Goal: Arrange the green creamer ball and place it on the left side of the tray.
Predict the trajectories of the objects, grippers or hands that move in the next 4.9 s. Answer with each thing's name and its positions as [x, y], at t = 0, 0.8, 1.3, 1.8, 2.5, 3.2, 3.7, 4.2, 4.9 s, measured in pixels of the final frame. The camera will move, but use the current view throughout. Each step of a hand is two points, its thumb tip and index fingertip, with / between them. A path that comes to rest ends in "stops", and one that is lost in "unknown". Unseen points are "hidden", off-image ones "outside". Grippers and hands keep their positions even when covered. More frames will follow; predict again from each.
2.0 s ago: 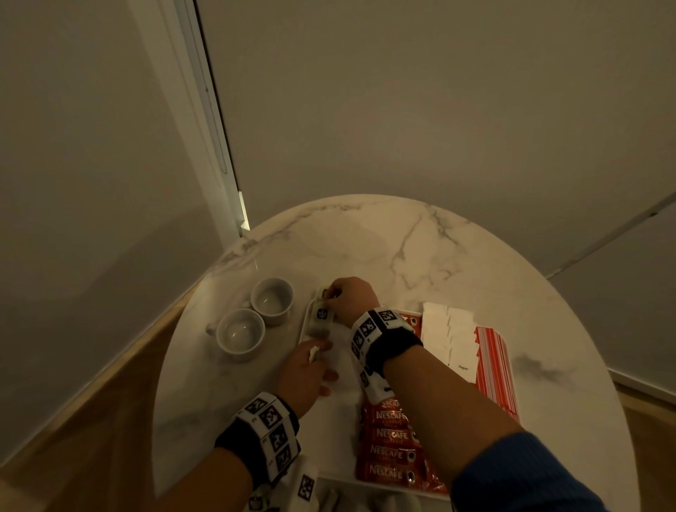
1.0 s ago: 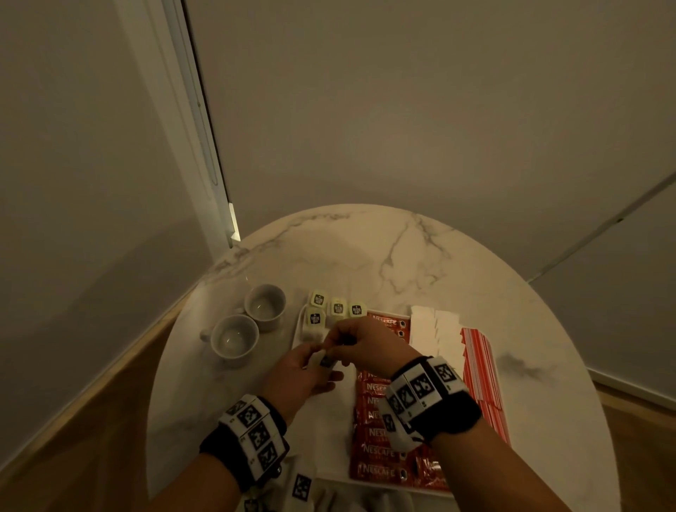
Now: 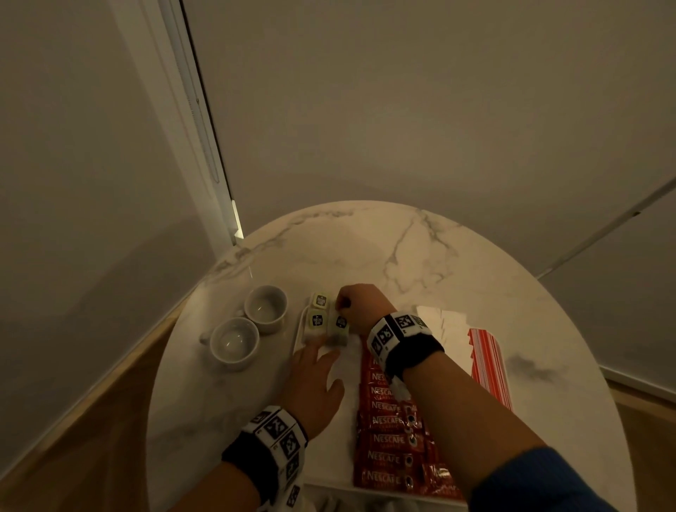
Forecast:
tea bag with green tag: hidden hidden hidden hidden outside [399, 430] [368, 349] [358, 338] [364, 345]
tea bag with green tag: hidden hidden hidden hidden [365, 504] [349, 441] [332, 406] [336, 407] [333, 393]
left hand: [341, 372]/[339, 341] [338, 379]/[338, 352] [344, 497]/[354, 471] outside [369, 471]/[373, 439] [338, 427]/[351, 408] [325, 390]/[336, 366] [331, 387]/[344, 364] [362, 340]/[364, 340]
right hand: [348, 307]/[339, 308] [352, 296]/[351, 296] [374, 504]/[373, 499] outside/[395, 485] outside [411, 439]/[403, 418] [371, 343]/[368, 344] [365, 324]/[361, 321] [373, 333]/[366, 330]

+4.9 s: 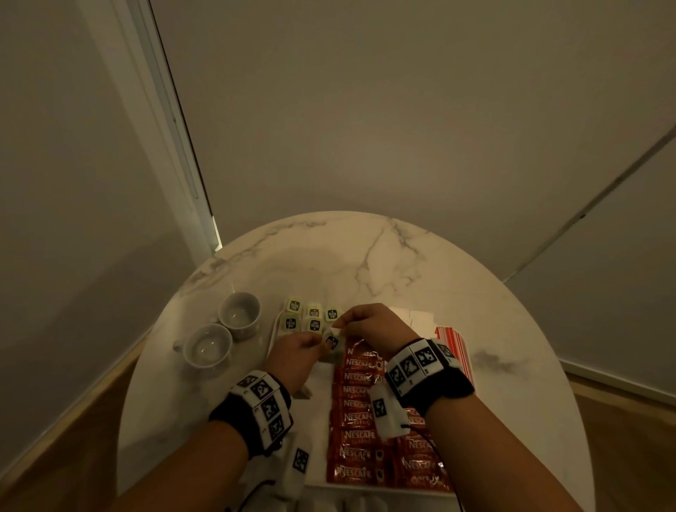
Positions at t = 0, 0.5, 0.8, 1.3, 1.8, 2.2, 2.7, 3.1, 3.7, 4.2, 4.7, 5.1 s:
tea bag with green tag: [333, 343] [335, 341] [336, 343] [335, 335] [336, 330] [332, 344] [331, 338] stops
tea bag with green tag: [302, 392] [302, 392] [302, 392] [302, 392] [302, 392] [302, 392] [302, 392] [302, 392] [302, 392] [302, 392] [299, 379] [298, 371]
left hand: [331, 339]/[332, 339] [329, 339]/[331, 339] [329, 335]/[331, 339] [340, 332]/[333, 316] [335, 330]/[330, 313] [338, 357]/[338, 354] [316, 359]/[311, 350] [314, 361]/[312, 354] [319, 360]/[318, 357] [292, 338]/[301, 338] [304, 399]/[312, 381] [308, 388]/[303, 364]
right hand: [341, 332]/[334, 330] [339, 319]/[340, 324] [339, 320]/[337, 329] [343, 317]/[342, 327] [338, 321]/[337, 320] [339, 334]/[338, 331] [339, 322]/[333, 321] [342, 318]/[336, 317] [345, 310]/[341, 311] [315, 375]/[316, 366] [324, 400]/[318, 389] [298, 368]/[295, 365]

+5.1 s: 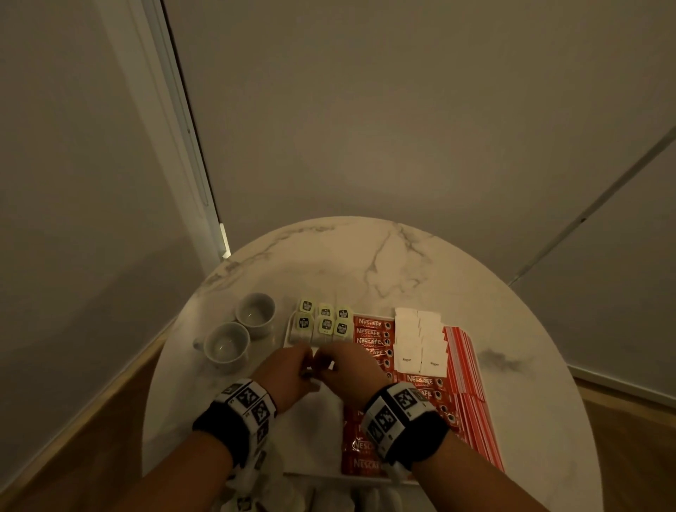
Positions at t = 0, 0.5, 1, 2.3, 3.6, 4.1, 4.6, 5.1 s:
tea bag with green tag: [314, 364] [295, 349] [296, 343] stops
tea bag with green tag: hidden hidden hidden hidden [300, 440] [317, 380] [322, 345] [320, 344]
tea bag with green tag: hidden hidden hidden hidden [253, 412] [289, 382] [285, 366] [285, 361]
left hand: [321, 383]/[316, 360] [291, 384]/[305, 357] [297, 394]/[299, 356] [272, 479]/[264, 442] [277, 412]/[281, 393] [306, 385]/[309, 386] [300, 382]/[305, 362] [296, 372]/[296, 357]
right hand: [313, 363]/[310, 360] [306, 327]/[304, 334] [309, 321]/[301, 327] [284, 511]/[284, 486] [307, 426]/[300, 413] [324, 366]/[320, 364] [333, 328]/[327, 329] [339, 316]/[337, 315]

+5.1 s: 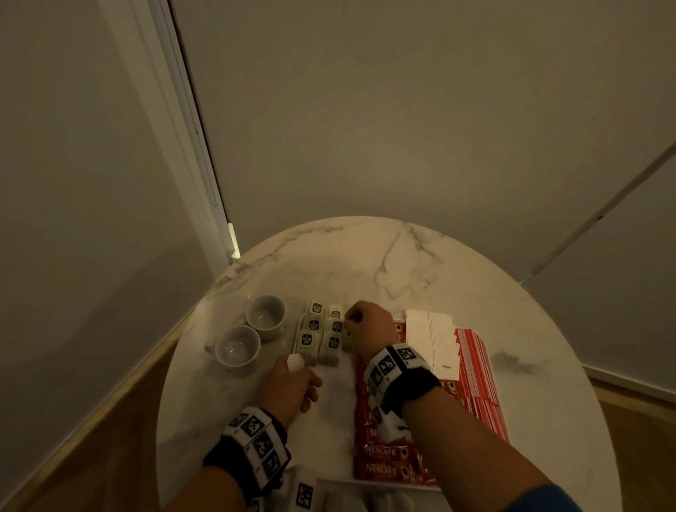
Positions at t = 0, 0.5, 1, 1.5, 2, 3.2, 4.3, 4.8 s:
tea bag with green tag: [296, 364] [298, 373] [299, 371] [303, 365] [330, 361] [360, 430] [328, 350] [355, 377]
left hand: [307, 375]/[308, 360] [311, 391]/[313, 363] [312, 388]/[315, 362] [304, 365]/[313, 360] [318, 347]/[332, 350] [356, 401]/[369, 402] [317, 321]/[332, 325] [342, 359]/[367, 365]
right hand: [350, 318]/[347, 318] [329, 357]/[339, 362] [327, 355]/[339, 361] [315, 347]/[326, 353] [340, 367]/[331, 363] [391, 300]/[379, 295] [357, 456]/[352, 454] [357, 399]/[342, 376]

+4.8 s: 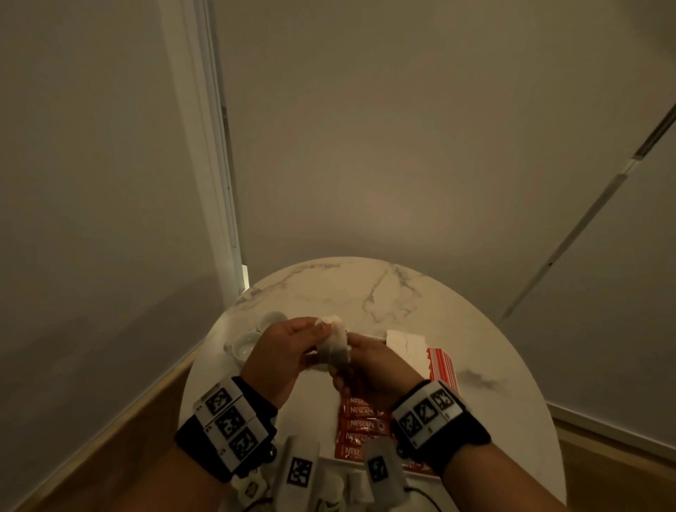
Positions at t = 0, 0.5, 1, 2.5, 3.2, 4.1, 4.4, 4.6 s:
tea bag with green tag: [333, 341] [336, 339] [332, 341] [340, 345] [342, 345] [354, 350] stops
left hand: [323, 322]/[339, 327] [325, 324]/[331, 325] [320, 327]/[337, 332] [334, 341]/[350, 329] [335, 341]/[349, 333] [343, 332]/[355, 335] stops
right hand: [334, 360]/[326, 349] [329, 302]/[315, 301] [336, 318]/[318, 310] [345, 343]/[345, 337] [354, 333]/[359, 339] [360, 340]/[364, 346] [368, 339]/[365, 343] [366, 337]/[366, 343]

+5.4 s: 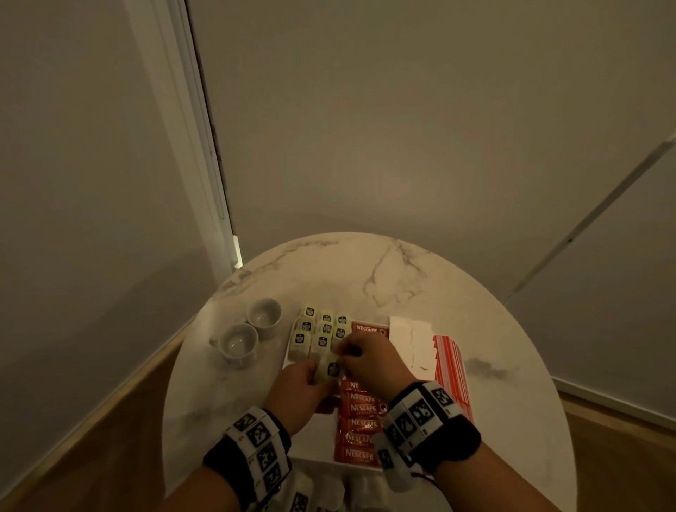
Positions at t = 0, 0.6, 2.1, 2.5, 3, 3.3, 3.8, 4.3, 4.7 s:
tea bag with green tag: [330, 369] [334, 361] [339, 353] stops
left hand: [337, 379]/[341, 373] [307, 383]/[307, 371] [336, 379]/[339, 363] [335, 382]/[338, 367] [316, 374]/[311, 363] [311, 370]/[305, 359] [327, 457]/[327, 443] [332, 498]/[341, 476] [336, 455]/[341, 460]
right hand: [338, 354]/[331, 348] [340, 337]/[337, 345] [347, 336]/[345, 335] [355, 340]/[351, 339] [354, 342]/[354, 345] [350, 344]/[350, 346] [342, 456]/[337, 451] [371, 511]/[372, 483] [366, 494]/[363, 475]

